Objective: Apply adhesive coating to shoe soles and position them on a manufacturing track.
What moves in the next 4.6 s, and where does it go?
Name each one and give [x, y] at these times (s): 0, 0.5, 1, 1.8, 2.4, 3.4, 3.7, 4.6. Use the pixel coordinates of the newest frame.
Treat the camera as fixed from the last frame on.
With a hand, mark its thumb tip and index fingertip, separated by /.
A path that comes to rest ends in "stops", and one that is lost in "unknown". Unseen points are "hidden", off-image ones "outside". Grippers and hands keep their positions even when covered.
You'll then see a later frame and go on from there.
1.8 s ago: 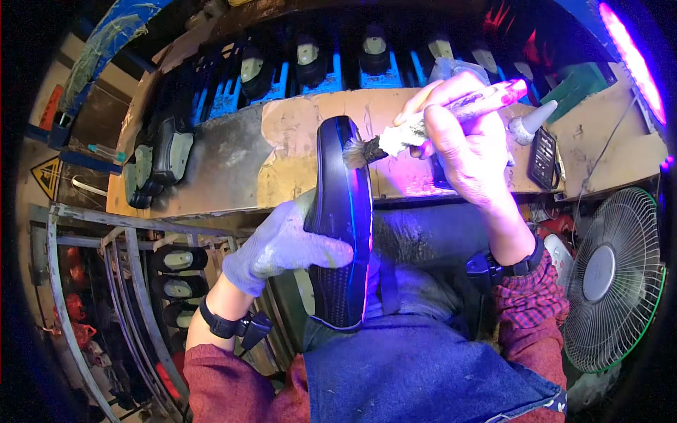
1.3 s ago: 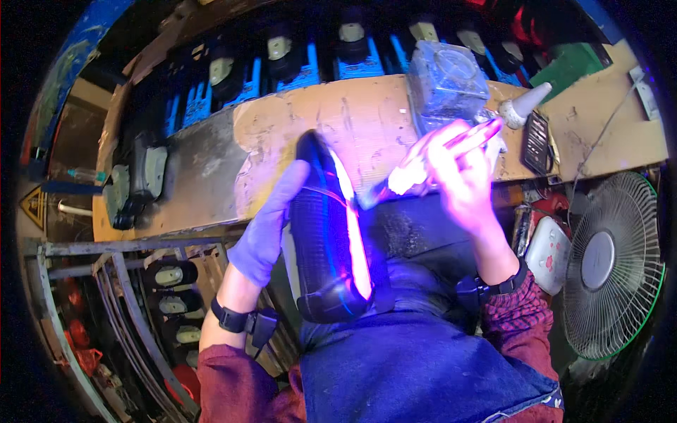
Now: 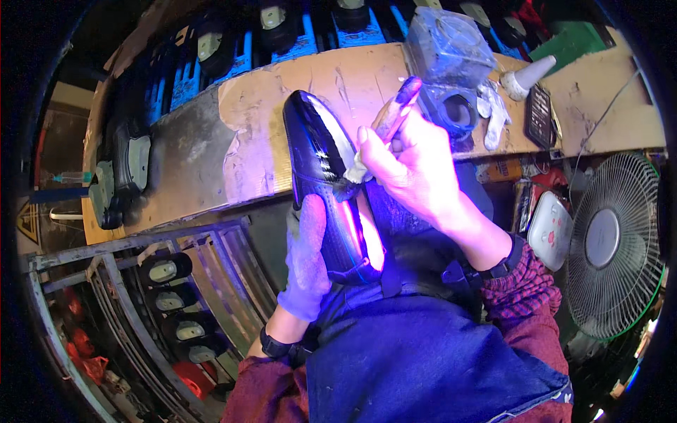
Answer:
glue brush with wrapped handle: [379, 137] [364, 200] [457, 198] [382, 156] [411, 201] [500, 117] [488, 112] [490, 113]
black slip-on shoe on a last: [330, 190] [311, 160] [282, 235] [316, 190] [299, 177] [170, 49] [190, 59] [190, 59]
black slip-on shoe on a last: [131, 161] [131, 161] [131, 161] [131, 161] [131, 161] [131, 161] [131, 161] [222, 149]
left hand: [304, 200]/[335, 192] [303, 186]/[341, 168] [335, 203]/[322, 188] [291, 210]/[305, 186] [296, 213]/[274, 193] [200, 44]/[177, 47] [194, 64]/[166, 59] [219, 171]/[203, 113]
right hand: [359, 133]/[376, 138] [351, 237]/[366, 218] [392, 235]/[365, 188] [374, 130]/[384, 144] [392, 195]/[400, 195] [524, 89]/[515, 100] [516, 86]/[507, 93] [487, 109]/[489, 105]

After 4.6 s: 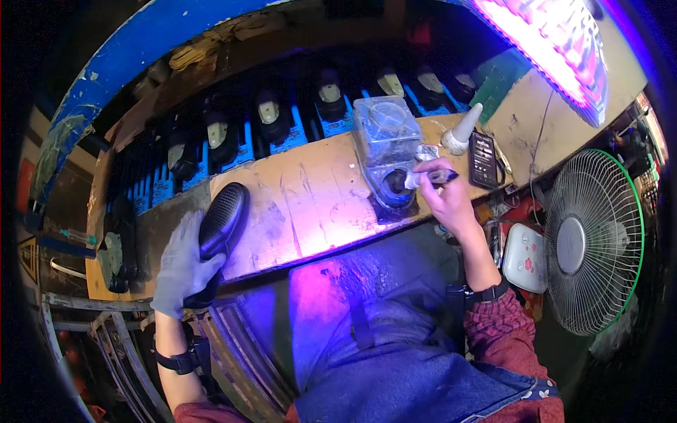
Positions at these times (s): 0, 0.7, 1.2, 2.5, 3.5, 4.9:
glue brush with wrapped handle: [425, 179] [408, 183] [354, 202] [389, 259] [396, 267] [436, 177]
black slip-on shoe on a last: [217, 235] [213, 195] [312, 288] [320, 290] [296, 264] [310, 260]
left hand: [215, 253]/[201, 206] [243, 212]/[174, 173] [316, 307]/[294, 274] [291, 271]/[280, 248] [333, 329]/[306, 262] [282, 273]/[321, 261]
right hand: [421, 176]/[423, 172] [404, 184]/[408, 177] [360, 184]/[360, 189] [368, 250]/[382, 255] [383, 281]/[387, 262] [432, 173]/[435, 176]

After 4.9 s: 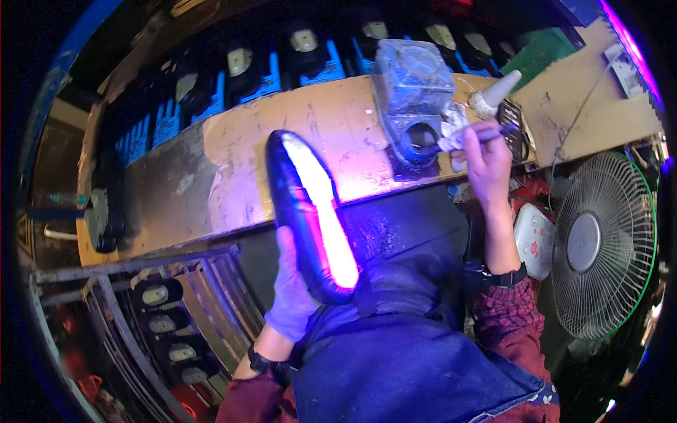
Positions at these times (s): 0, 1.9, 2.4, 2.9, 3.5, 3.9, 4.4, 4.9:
glue brush with wrapped handle: [463, 137] [388, 222] [410, 169] [425, 129] [425, 114] [434, 125] [456, 124] [455, 126]
black slip-on shoe on a last: [312, 217] [250, 269] [252, 224] [158, 124] [169, 102] stops
black slip-on shoe on a last: [106, 211] [106, 211] [106, 211] [106, 211] [106, 211] [129, 193] [134, 194] [182, 187]
black slip-on shoe on a last: hidden hidden hidden [85, 223] [84, 201] [84, 187] [95, 188] [134, 206]
left hand: [279, 232]/[324, 219] [290, 245]/[285, 216] [243, 216]/[282, 202] [160, 112]/[154, 112] [106, 157]/[92, 176] [117, 172]/[110, 185] [113, 197]/[91, 187] [139, 203]/[134, 187]
right hand: [460, 132]/[462, 136] [508, 210]/[505, 177] [360, 124]/[354, 106] [443, 132]/[443, 121] [449, 113]/[449, 105] [459, 125]/[454, 117] [475, 123]/[473, 117] [468, 119]/[464, 114]

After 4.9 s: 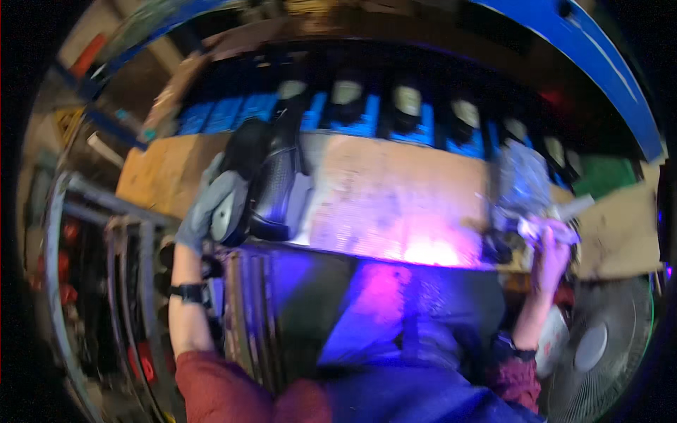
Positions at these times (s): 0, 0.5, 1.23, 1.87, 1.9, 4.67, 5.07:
glue brush with wrapped handle: [537, 229] [512, 212] stops
black slip-on shoe on a last: [281, 185] [387, 181] [362, 187] [400, 200] [400, 200] [436, 219] [436, 219]
black slip-on shoe on a last: [237, 182] [334, 209] [312, 205] [342, 230] [349, 229] [374, 205] [374, 205]
bunch of four black shoes: [185, 316] [185, 316] [185, 316] [185, 316] [185, 316] [245, 304] [249, 223]
left hand: [228, 177]/[221, 157] [327, 203]/[297, 168] [325, 197]/[296, 170] [379, 222]/[331, 182] [382, 228]/[332, 185] [200, 371]/[206, 351] [173, 205]/[189, 188]
right hand: [546, 226]/[544, 221] [517, 206]/[525, 207] [371, 217]/[401, 191] [405, 220]/[440, 178] [402, 230]/[434, 180] [314, 271]/[297, 264] [325, 192]/[303, 191]

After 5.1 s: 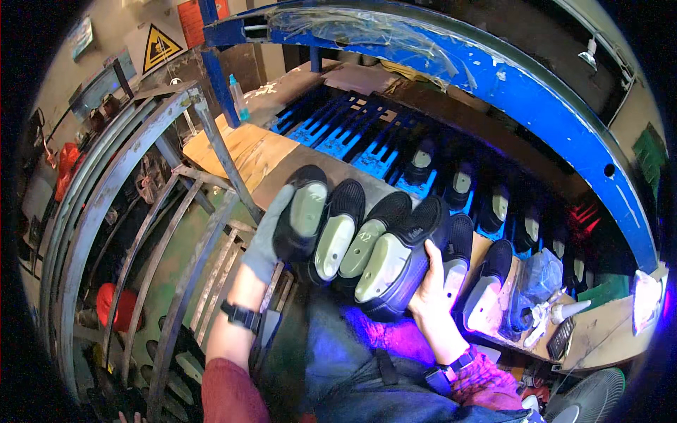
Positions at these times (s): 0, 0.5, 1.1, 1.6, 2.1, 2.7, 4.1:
bunch of four black shoes: [354, 241] [315, 203] [310, 199] stops
bunch of four black shoes: hidden [164, 357] [169, 372] [168, 371] [175, 357] [177, 349] [303, 314]
left hand: [288, 192]/[311, 187] [339, 195]/[322, 187] [176, 371]/[169, 372] [170, 381]/[164, 385] [174, 381]/[171, 382] [164, 368]/[171, 365] [254, 344]/[277, 324]
right hand: [427, 243]/[407, 236] [415, 200]/[398, 202] [361, 237]/[361, 214] [263, 304]/[258, 295] [233, 303]/[234, 297] [230, 289]/[233, 284] [433, 292]/[404, 283]

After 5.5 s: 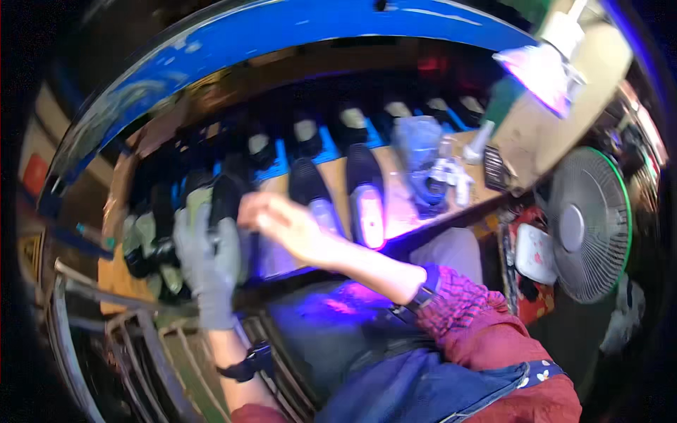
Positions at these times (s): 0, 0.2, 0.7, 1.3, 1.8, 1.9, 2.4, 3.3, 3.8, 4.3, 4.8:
bunch of four black shoes: [196, 217] [217, 212] [228, 227] [237, 224] [233, 224] [232, 224] [227, 224] [213, 217] [187, 232] [190, 230] [228, 219]
left hand: [231, 220]/[209, 202] [223, 219]/[204, 197] [295, 252]/[265, 226] [311, 192]/[299, 182] [284, 216]/[272, 199] [281, 221]/[268, 203] [307, 192]/[293, 181] [204, 249]/[181, 234] [161, 249]/[144, 247] [165, 248]/[135, 249] [369, 296]/[367, 281]
right hand: [267, 205]/[260, 197] [392, 286]/[384, 279] [421, 275]/[418, 272] [441, 236]/[438, 233] [426, 266]/[422, 254] [425, 268]/[420, 258] [420, 263]/[416, 253] [425, 261]/[421, 252] stops

